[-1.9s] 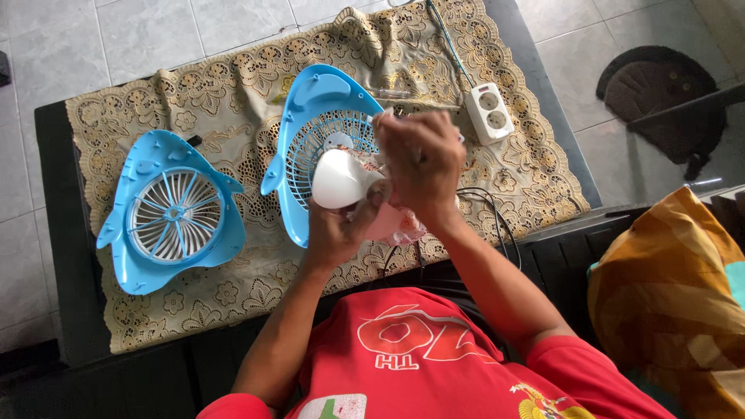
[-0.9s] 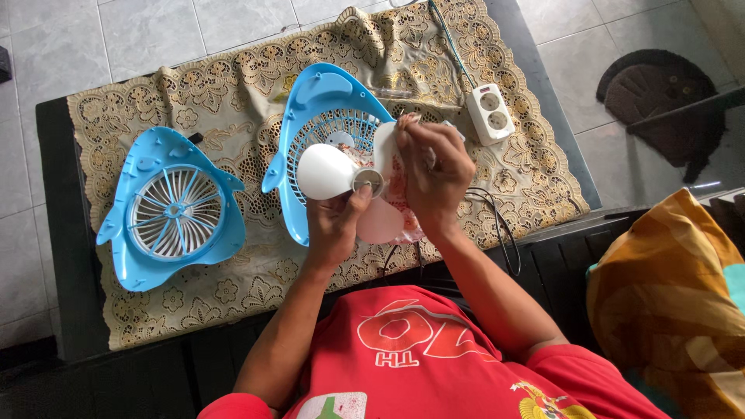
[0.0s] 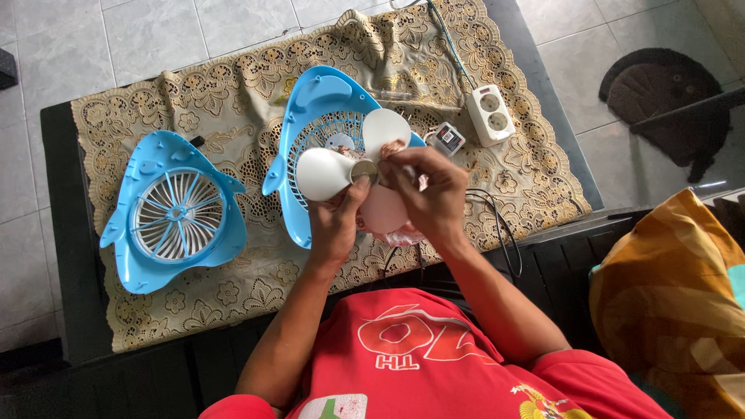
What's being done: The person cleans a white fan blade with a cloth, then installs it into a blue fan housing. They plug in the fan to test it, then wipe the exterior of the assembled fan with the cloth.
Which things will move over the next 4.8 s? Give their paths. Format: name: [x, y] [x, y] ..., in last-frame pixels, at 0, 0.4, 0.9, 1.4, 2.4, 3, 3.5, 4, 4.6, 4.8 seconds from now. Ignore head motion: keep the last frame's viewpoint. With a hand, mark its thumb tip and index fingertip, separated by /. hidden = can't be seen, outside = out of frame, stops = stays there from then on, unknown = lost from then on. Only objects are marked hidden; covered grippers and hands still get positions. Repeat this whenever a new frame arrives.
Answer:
white three-blade fan propeller: [363, 172] [372, 183] [372, 188] [364, 179] [364, 177] [367, 165] [370, 173] stops
white and red patterned cloth: [407, 204] [405, 191] [403, 206] [398, 205] [383, 204] [387, 193] [389, 193] [387, 198] [399, 207] [390, 207]
left hand: [362, 183]/[359, 173] [374, 194]/[375, 188] [379, 195]/[381, 190] [370, 189]/[374, 179] [371, 194]/[366, 174] [368, 185]/[356, 152] [363, 190]/[354, 154] [357, 183]/[346, 150] [363, 191]/[356, 158] [363, 188]/[353, 155]
right hand: [390, 169]/[390, 159] [412, 133]/[416, 123] [391, 147]/[393, 137] [385, 168]/[390, 157] [372, 180]/[374, 168] [380, 205]/[382, 194] [388, 206]/[382, 160] [381, 189]/[370, 151] [383, 194]/[371, 156] [384, 191]/[377, 160]

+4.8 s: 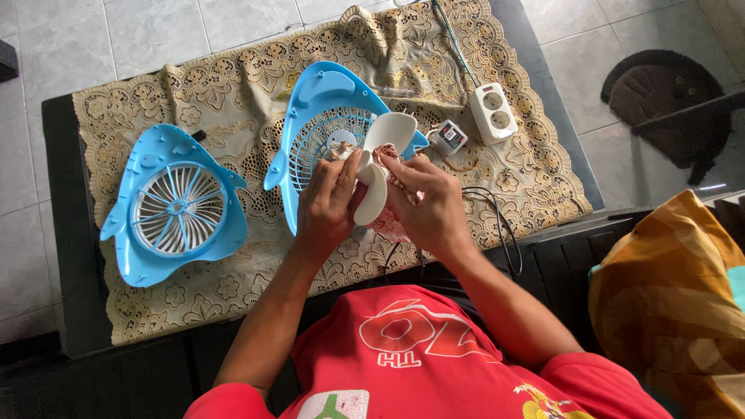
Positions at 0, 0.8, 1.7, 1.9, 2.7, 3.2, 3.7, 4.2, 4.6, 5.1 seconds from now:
white three-blade fan propeller: [374, 166] [341, 148] [378, 158] [370, 154] [356, 149] [373, 152] [377, 154] [381, 157] [392, 161] [395, 164]
white and red patterned cloth: [393, 203] [393, 203] [425, 206] [424, 206] [399, 215] [394, 204] [400, 212] stops
left hand: [366, 184]/[357, 150] [321, 152]/[343, 145] [365, 172]/[381, 159] [355, 170]/[375, 157] [361, 162]/[351, 148] [379, 174]/[353, 144] [382, 179]/[361, 131] [389, 182]/[372, 141] [394, 196]/[385, 153] [396, 200]/[389, 157]
right hand: [387, 187]/[381, 156] [409, 189]/[383, 159] [376, 158]/[385, 143] [370, 161]/[378, 146] [419, 175]/[418, 170] [404, 185]/[401, 179] [392, 178]/[417, 157] [402, 175]/[404, 148] [400, 176]/[407, 167] [403, 181]/[421, 174]

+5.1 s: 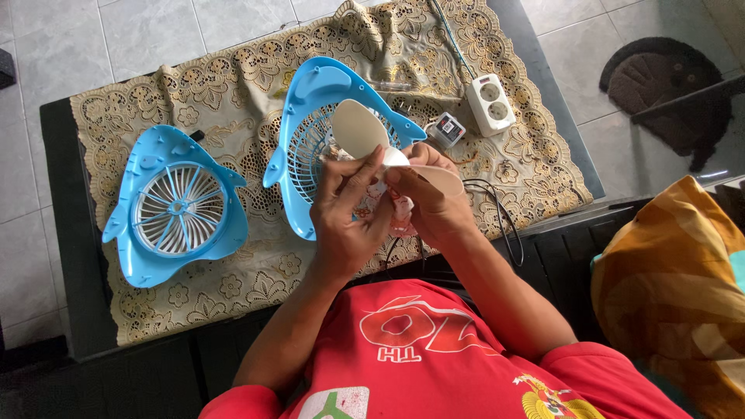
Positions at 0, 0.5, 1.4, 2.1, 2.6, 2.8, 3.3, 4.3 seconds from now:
white three-blade fan propeller: [387, 156] [370, 157] [376, 159] [354, 164] [372, 174] [370, 174] [369, 175] [368, 181]
white and red patterned cloth: [393, 207] [384, 205] [394, 198] [401, 203] [408, 199] [407, 196] [407, 195] [404, 185]
left hand: [388, 192]/[379, 149] [380, 186]/[359, 145] [373, 169]/[338, 167] [352, 172]/[352, 175] [370, 182]/[374, 186] [371, 182]/[374, 191] [371, 184]/[371, 185] [365, 193]/[370, 190]
right hand: [395, 173]/[413, 165] [393, 177]/[387, 168] [419, 151]/[424, 142] [406, 157]/[411, 150] [399, 142]/[404, 136] [388, 159]/[390, 151] [389, 155]/[395, 151] [394, 149]/[404, 144]

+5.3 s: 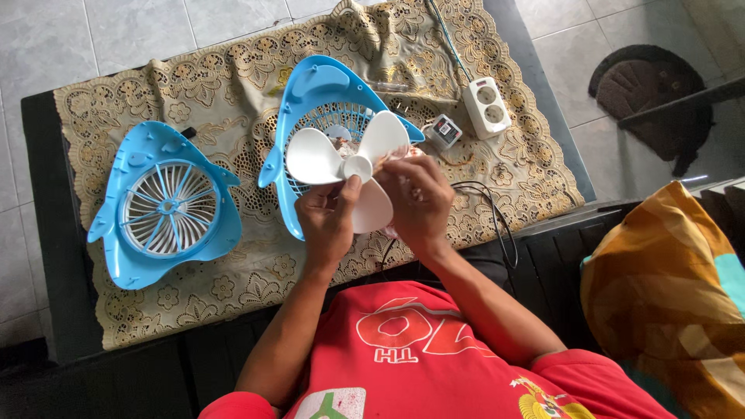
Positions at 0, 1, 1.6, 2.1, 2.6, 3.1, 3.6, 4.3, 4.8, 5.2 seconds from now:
white three-blade fan propeller: [356, 170] [369, 182] [368, 181] [375, 184] [365, 177] [373, 182] [371, 178] [388, 228] [366, 186] [357, 182]
white and red patterned cloth: [403, 186] [407, 190] [412, 194] [407, 196] [414, 192] [403, 189] [401, 190] [410, 225] [408, 219] [416, 212]
left hand: [354, 182]/[358, 179] [368, 195]/[374, 189] [366, 193]/[370, 190] [375, 198]/[373, 201] [365, 188]/[364, 186] [382, 201]/[383, 188] [375, 196]/[378, 180] [381, 248]/[391, 230] [362, 204]/[369, 192] [356, 200]/[359, 189]
right hand: [388, 173]/[390, 164] [408, 135]/[414, 130] [431, 127]/[432, 127] [402, 179]/[406, 176] [458, 148]/[456, 147] [386, 160]/[390, 152] [374, 183]/[381, 176] [393, 179]/[400, 159] [424, 179]/[410, 166] [415, 208]/[415, 183]

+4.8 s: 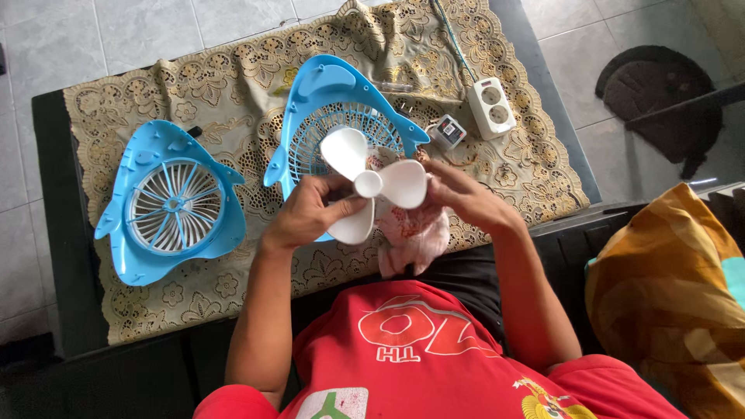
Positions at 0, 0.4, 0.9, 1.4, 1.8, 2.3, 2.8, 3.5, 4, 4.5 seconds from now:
white three-blade fan propeller: [368, 184] [359, 180] [384, 220] [394, 222] [391, 225] [395, 213] [345, 220] [321, 210] [299, 195] [283, 173]
white and red patterned cloth: [410, 218] [418, 210] [402, 176] [390, 175] [389, 174] [390, 172] [412, 182] [391, 185] [397, 157] [433, 30]
blue fan housing with motor: [336, 140] [337, 150] stops
left hand: [364, 202]/[371, 190] [358, 198]/[361, 187] [372, 236]/[387, 221] [380, 238]/[395, 224] [378, 240]/[392, 227] [382, 226]/[393, 218] [337, 235]/[347, 223] [317, 225]/[322, 217] [298, 211]/[304, 200] [284, 191]/[289, 177]
right hand: [426, 177]/[412, 165] [417, 206]/[417, 182] [421, 181]/[425, 161] [409, 157]/[402, 171] [395, 187]/[394, 171] [411, 144]/[407, 156] [470, 126]/[458, 111] [366, 175]/[364, 136] [384, 123]/[386, 107] outside

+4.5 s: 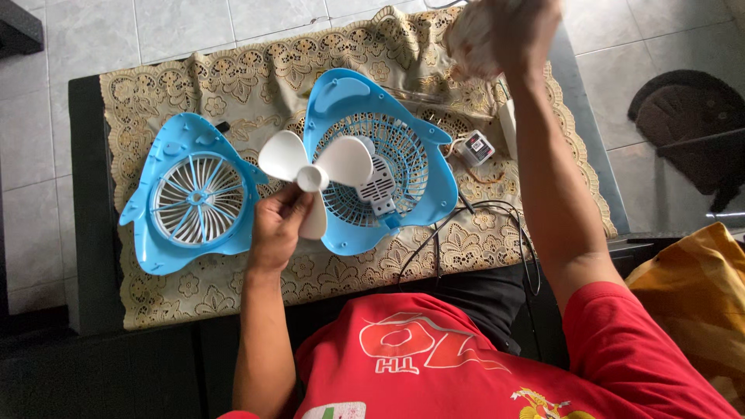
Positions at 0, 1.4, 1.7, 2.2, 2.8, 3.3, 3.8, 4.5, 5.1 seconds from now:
white three-blade fan propeller: [311, 178] [395, 176] [420, 157] [378, 170] [378, 173] stops
white and red patterned cloth: [475, 41] [468, 76] stops
left hand: [311, 196]/[316, 182] [358, 209]/[345, 178] [329, 196]/[312, 169] [360, 169]/[359, 151] [372, 177]/[358, 152] [375, 177]/[362, 156] [377, 177]/[348, 161] [373, 182]/[356, 185] [375, 183]/[357, 181]
right hand: [487, 8]/outside [405, 183]/[404, 176] [424, 160]/[419, 161] [379, 172]/[382, 181] [378, 178]/[380, 182] [378, 180]/[381, 167] [383, 179]/[398, 164] [378, 178]/[388, 176] [380, 180]/[387, 175]

